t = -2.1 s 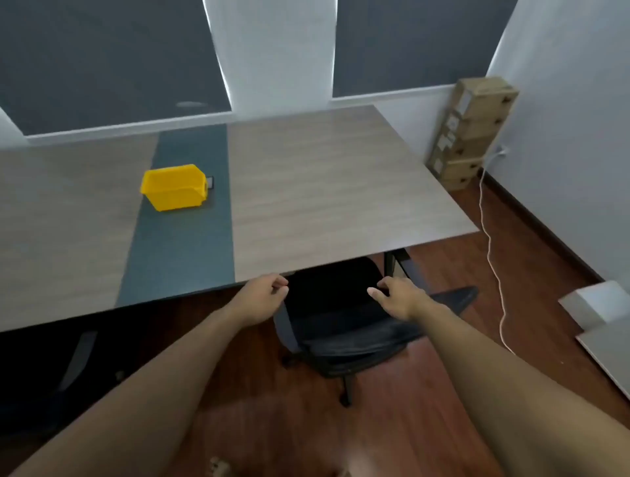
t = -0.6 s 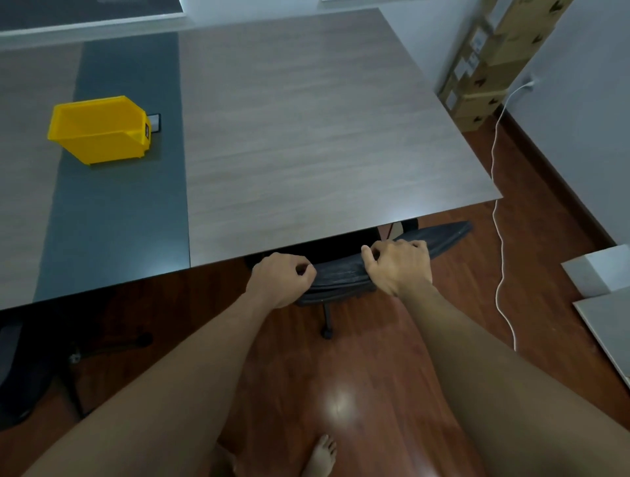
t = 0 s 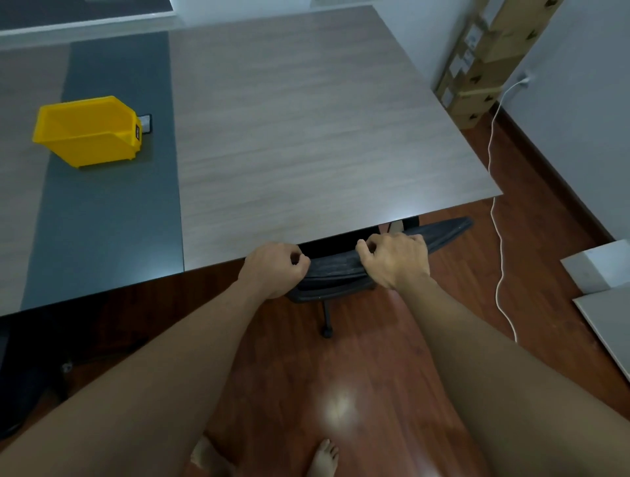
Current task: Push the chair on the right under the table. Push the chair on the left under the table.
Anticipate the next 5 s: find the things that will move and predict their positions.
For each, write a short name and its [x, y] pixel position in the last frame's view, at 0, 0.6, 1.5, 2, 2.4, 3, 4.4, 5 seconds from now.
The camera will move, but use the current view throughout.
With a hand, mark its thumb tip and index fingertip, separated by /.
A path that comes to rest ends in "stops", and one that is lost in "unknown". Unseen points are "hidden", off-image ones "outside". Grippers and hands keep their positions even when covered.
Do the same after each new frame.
black mesh office chair: [345, 268] [319, 275] stops
black mesh office chair: [28, 372] [28, 372] [28, 372] [28, 372] outside outside outside outside
left hand: [304, 257]/[298, 270] [202, 280]/[195, 263] outside outside outside outside outside outside
right hand: [361, 240]/[372, 256] [263, 264]/[287, 237] outside outside outside outside outside outside

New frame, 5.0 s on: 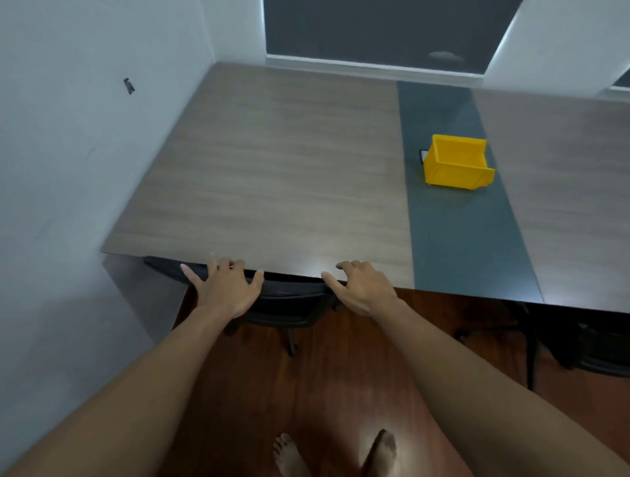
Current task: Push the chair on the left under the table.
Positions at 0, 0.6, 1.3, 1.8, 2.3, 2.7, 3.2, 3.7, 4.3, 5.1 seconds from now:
black mesh office chair: [281, 300] [231, 304] stops
left hand: [260, 269]/[242, 266] [416, 259]/[396, 241] [471, 268]/[455, 248] [461, 277]/[449, 255] [460, 275]/[450, 251] [458, 269]/[449, 245] [458, 266]/[449, 242] [457, 264]/[450, 240] [471, 258]/[459, 235] [460, 273]/[429, 239]
right hand: [325, 273]/[340, 265] [494, 267]/[500, 256] [495, 271]/[501, 257] [494, 277]/[504, 259] [494, 276]/[503, 260] [492, 270]/[501, 254] [491, 266]/[501, 251] [490, 266]/[502, 248] [501, 266]/[507, 246] [505, 260]/[496, 232]

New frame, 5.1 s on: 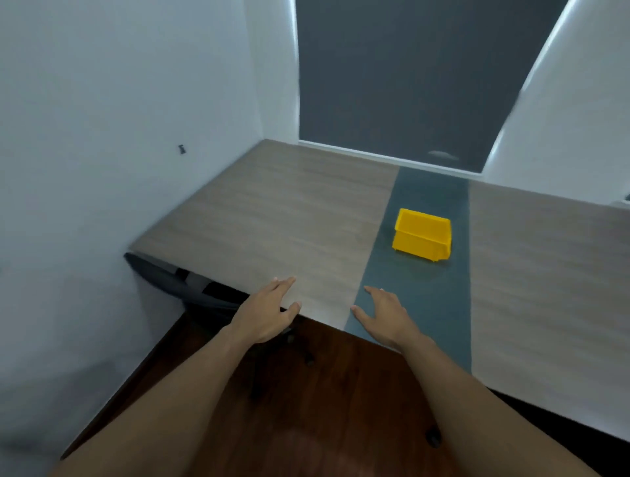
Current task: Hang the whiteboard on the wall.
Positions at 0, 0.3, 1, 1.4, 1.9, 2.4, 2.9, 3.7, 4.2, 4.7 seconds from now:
black-framed whiteboard with cork panel and sticky notes: hidden outside outside outside outside outside outside outside outside [33, 248]
left hand: [300, 301]/[294, 274] [199, 321]/[190, 293] outside outside outside outside outside outside outside outside
right hand: [353, 306]/[368, 286] [264, 299]/[278, 276] outside outside outside outside outside outside [5, 225]/[3, 224] [123, 179]/[119, 179]

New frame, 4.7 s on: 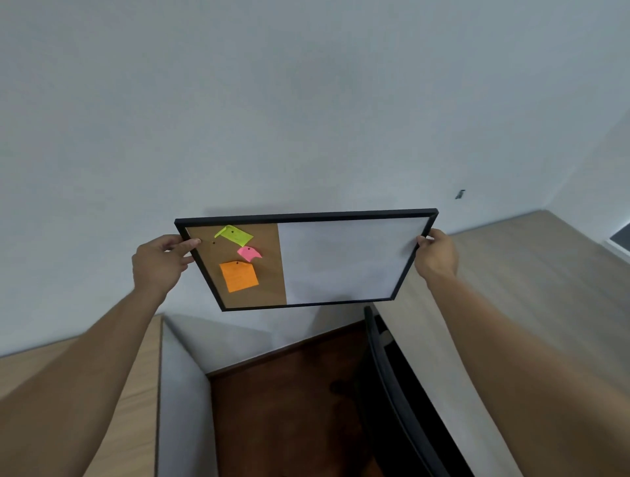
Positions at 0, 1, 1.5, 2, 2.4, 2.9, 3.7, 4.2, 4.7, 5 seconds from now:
black-framed whiteboard with cork panel and sticky notes: [308, 263] [343, 242] [341, 239] [345, 242] [362, 230] [393, 220] [419, 212] [415, 210] [415, 211] [411, 214]
left hand: [199, 243]/[192, 242] [274, 227]/[268, 226] [277, 227]/[271, 228] [282, 243]/[277, 241] [302, 228]/[297, 226] [338, 220]/[332, 220] [370, 209]/[365, 209] [367, 207]/[362, 206] [368, 213]/[359, 213] [369, 228]/[362, 233]
right hand: [426, 241]/[419, 236] [412, 217]/[415, 217] [371, 220]/[390, 206] [356, 241]/[378, 229] [373, 230]/[391, 221] [387, 228]/[404, 215] [407, 221]/[430, 207] [405, 220]/[426, 209] [411, 214]/[426, 215] [421, 225]/[433, 227]

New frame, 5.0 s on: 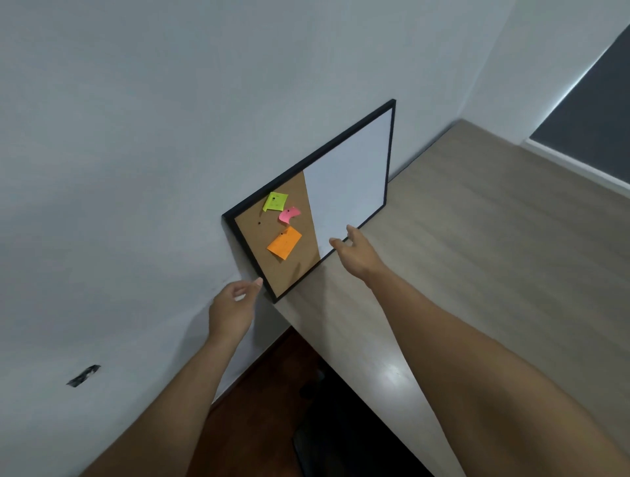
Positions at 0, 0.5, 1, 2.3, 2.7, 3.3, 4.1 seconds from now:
left hand: [259, 278]/[254, 282] [359, 315]/[349, 316] [474, 442]/[461, 425] outside unknown
right hand: [333, 237]/[351, 225] [422, 316]/[437, 304] outside unknown

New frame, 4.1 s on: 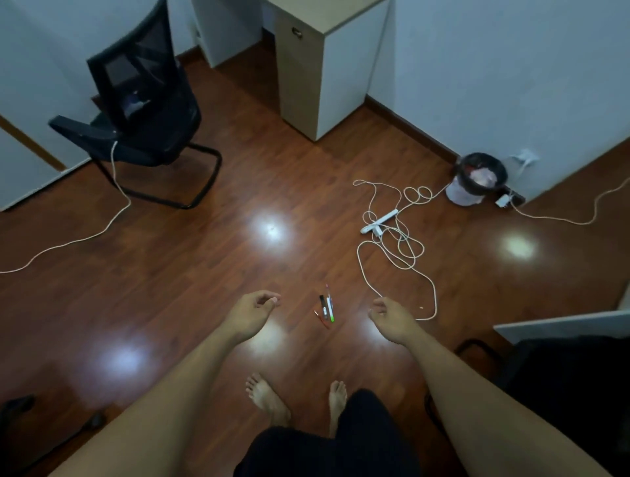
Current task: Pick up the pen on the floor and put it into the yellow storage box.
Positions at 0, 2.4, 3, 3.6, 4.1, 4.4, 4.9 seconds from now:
red pen: [321, 318] [306, 297] [206, 368] outside outside outside outside
white marker with green cap: [330, 309] [323, 280] [226, 319] outside outside outside outside
left hand: [276, 299]/[281, 299] [301, 282]/[303, 283] [178, 357]/[184, 359] outside outside outside unknown
right hand: [370, 312]/[374, 305] [325, 289]/[330, 289] [236, 335]/[242, 329] outside outside outside outside

